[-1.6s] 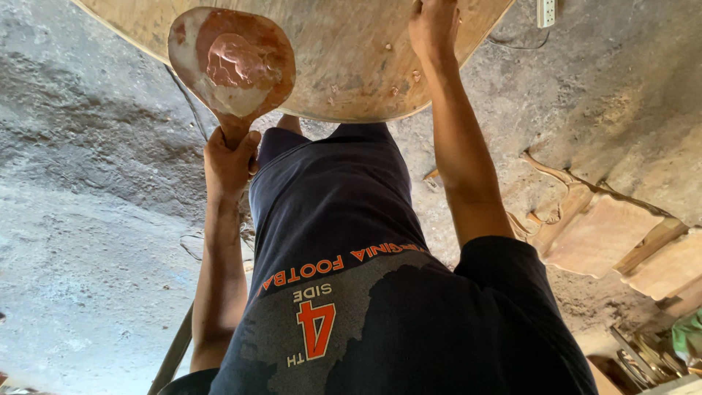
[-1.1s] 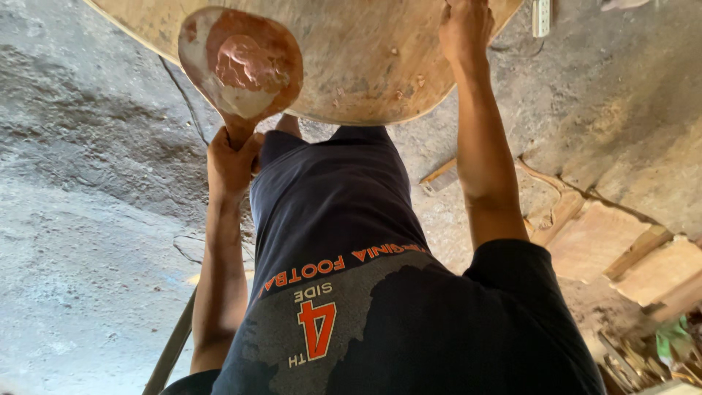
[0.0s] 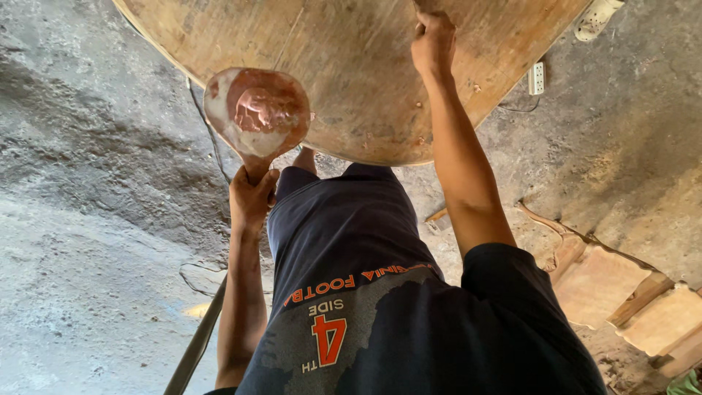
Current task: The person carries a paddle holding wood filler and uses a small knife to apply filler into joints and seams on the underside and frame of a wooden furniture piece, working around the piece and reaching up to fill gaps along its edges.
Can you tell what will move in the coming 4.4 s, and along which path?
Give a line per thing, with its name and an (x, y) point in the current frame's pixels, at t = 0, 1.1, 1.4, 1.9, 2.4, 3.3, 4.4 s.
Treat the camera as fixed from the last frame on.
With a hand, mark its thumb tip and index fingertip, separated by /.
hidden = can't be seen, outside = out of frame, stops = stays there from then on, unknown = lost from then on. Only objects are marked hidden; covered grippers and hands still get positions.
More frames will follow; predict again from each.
wooden paddle with pink filler: (257, 113) (261, 53) (298, 34) (226, 63) (213, 49) (276, 60) outside
small knife with dark handle: (419, 11) (386, 89) (451, 149) (412, 125) (394, 126) (347, 178) outside
left hand: (276, 170)/(269, 175) (263, 119)/(253, 121) (286, 105)/(278, 102) (239, 129)/(235, 139) (219, 120)/(214, 123) (238, 117)/(231, 112) outside
right hand: (419, 18)/(417, 4) (390, 108)/(393, 101) (452, 151)/(454, 142) (399, 144)/(397, 137) (385, 150)/(389, 141) (342, 196)/(348, 185) outside

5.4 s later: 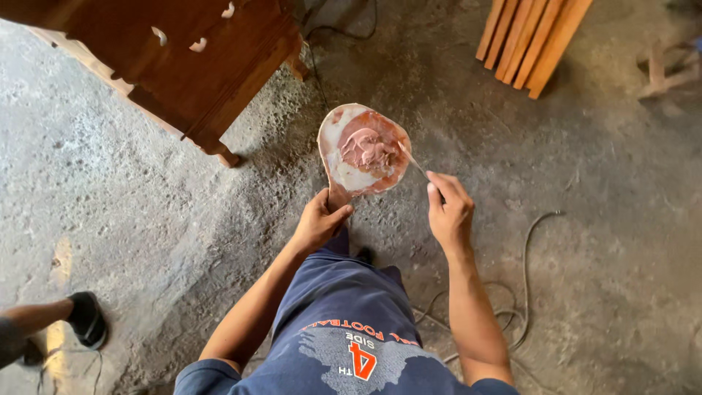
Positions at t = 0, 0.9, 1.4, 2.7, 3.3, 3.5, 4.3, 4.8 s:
wooden paddle with pink filler: (364, 150) outside outside hidden hidden hidden hidden hidden
small knife with dark handle: (417, 165) outside outside hidden hidden hidden hidden hidden
oval wooden table with curved legs: (143, 15) (143, 15) (143, 15) (143, 15) (143, 15) (143, 15) (143, 15) outside
left hand: (351, 206)/(345, 202) outside outside (344, 157)/(350, 168) (398, 318)/(403, 313) (415, 313)/(419, 301) outside outside
right hand: (432, 185)/(430, 172) outside outside unknown

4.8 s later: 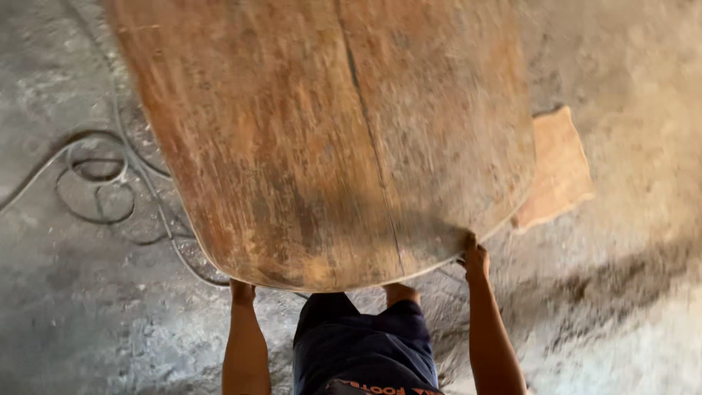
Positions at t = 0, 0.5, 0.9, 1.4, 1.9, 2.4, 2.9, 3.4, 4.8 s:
oval wooden table with curved legs: (340, 115) (339, 100) (338, 86) (383, 98) (390, 94) (382, 96) (292, 91) (316, 56) outside
left hand: (240, 246)/(245, 240) (276, 290)/(284, 289) (272, 274)/(281, 273) (253, 214)/(265, 211) (259, 217)/(271, 212) (262, 238)/(276, 231) (185, 268)/(197, 241) (194, 306)/(193, 232) outside
right hand: (472, 226)/(461, 237) (463, 221)/(452, 241) (467, 219)/(459, 230) (494, 222)/(482, 227) (500, 216)/(490, 224) (493, 213)/(484, 227) (469, 217)/(454, 229) (457, 212)/(448, 223) outside

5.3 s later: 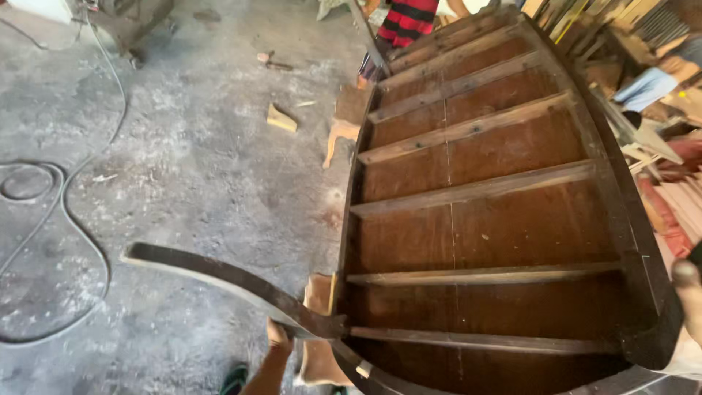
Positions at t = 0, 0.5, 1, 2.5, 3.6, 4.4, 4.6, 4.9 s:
oval wooden table with curved legs: (483, 192) (436, 213) (386, 217) (378, 273) stops
left hand: (268, 298)/(282, 293) (233, 282)/(245, 275) (177, 296)/(189, 288) outside outside outside outside outside
right hand: (642, 276)/(661, 272) (628, 328)/(640, 330) (541, 341)/(537, 348) outside/(393, 388) outside outside outside outside

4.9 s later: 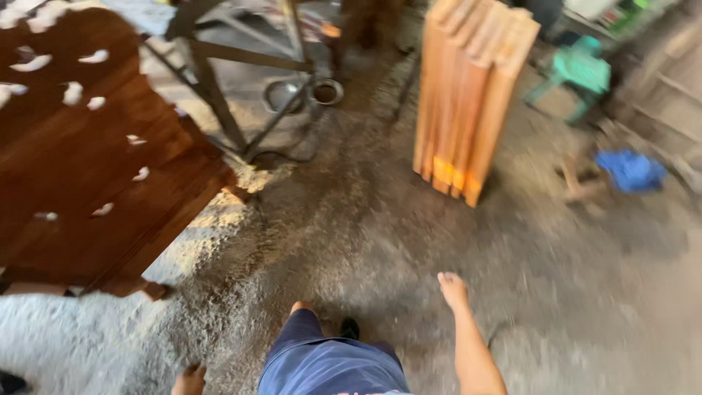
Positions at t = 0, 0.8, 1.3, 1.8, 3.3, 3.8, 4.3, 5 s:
left hand: (212, 351)/(209, 354) (218, 173)/(212, 179) (153, 9)/(186, 27) outside/(186, 2) outside outside outside outside
right hand: (433, 267)/(439, 268) outside outside (217, 7)/(216, 2) outside outside outside outside

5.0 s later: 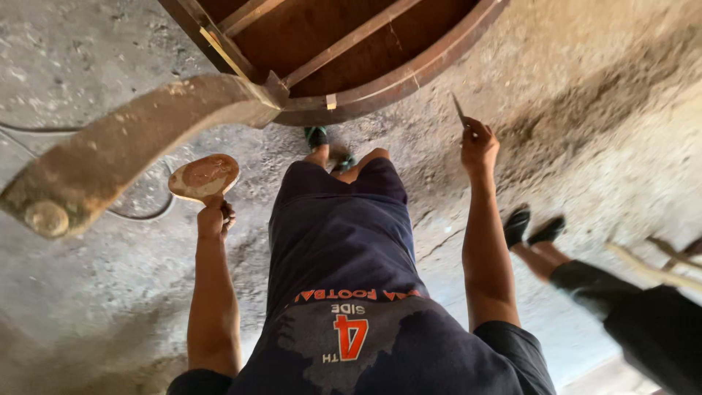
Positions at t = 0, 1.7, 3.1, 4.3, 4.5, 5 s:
wooden paddle with pink filler: (204, 178) (348, 213) (352, 216) (358, 187) (358, 187) (360, 193)
left hand: (220, 188)/(225, 200) (382, 229)/(388, 233) (388, 227)/(394, 232) (395, 200)/(397, 207) (395, 199)/(396, 207) (397, 204)/(399, 211)

